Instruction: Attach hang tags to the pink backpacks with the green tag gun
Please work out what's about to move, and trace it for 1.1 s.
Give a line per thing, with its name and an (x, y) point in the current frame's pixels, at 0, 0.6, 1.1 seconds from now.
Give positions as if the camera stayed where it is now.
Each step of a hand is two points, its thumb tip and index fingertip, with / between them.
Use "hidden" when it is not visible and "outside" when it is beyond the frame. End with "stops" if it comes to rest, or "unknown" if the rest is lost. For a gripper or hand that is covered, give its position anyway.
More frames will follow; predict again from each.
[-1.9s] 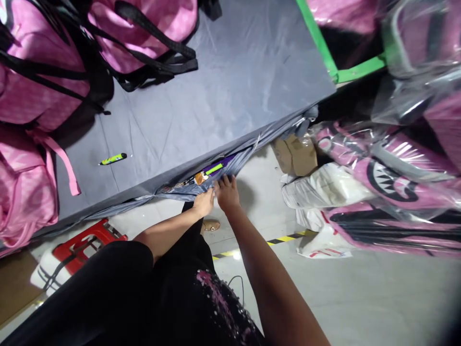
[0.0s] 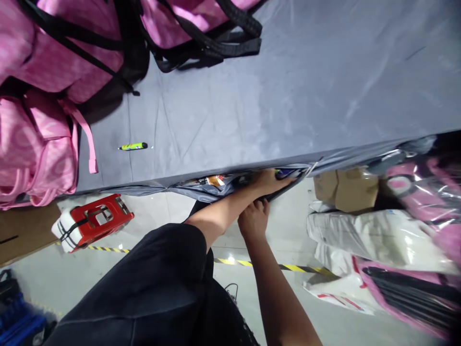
grey fabric side pocket: (249, 190) (238, 192) (238, 193)

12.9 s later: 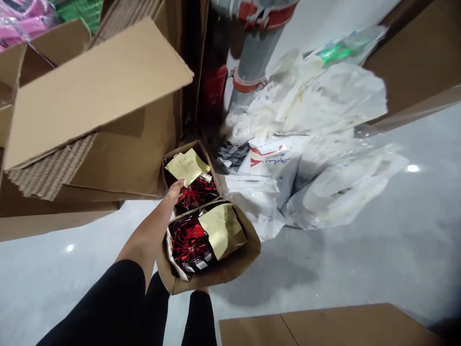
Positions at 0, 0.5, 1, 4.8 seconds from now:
left hand: (184, 181)/(184, 181) (170, 182)/(168, 182) (182, 184)/(176, 181) unknown

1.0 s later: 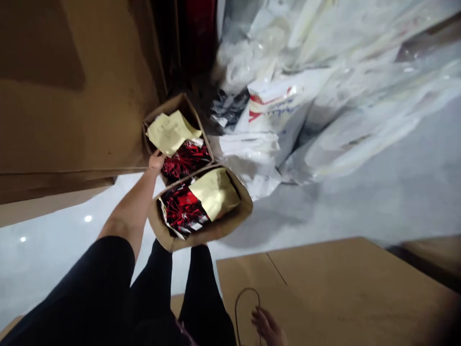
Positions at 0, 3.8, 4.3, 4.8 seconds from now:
right hand: (256, 311)/(253, 312) outside outside outside

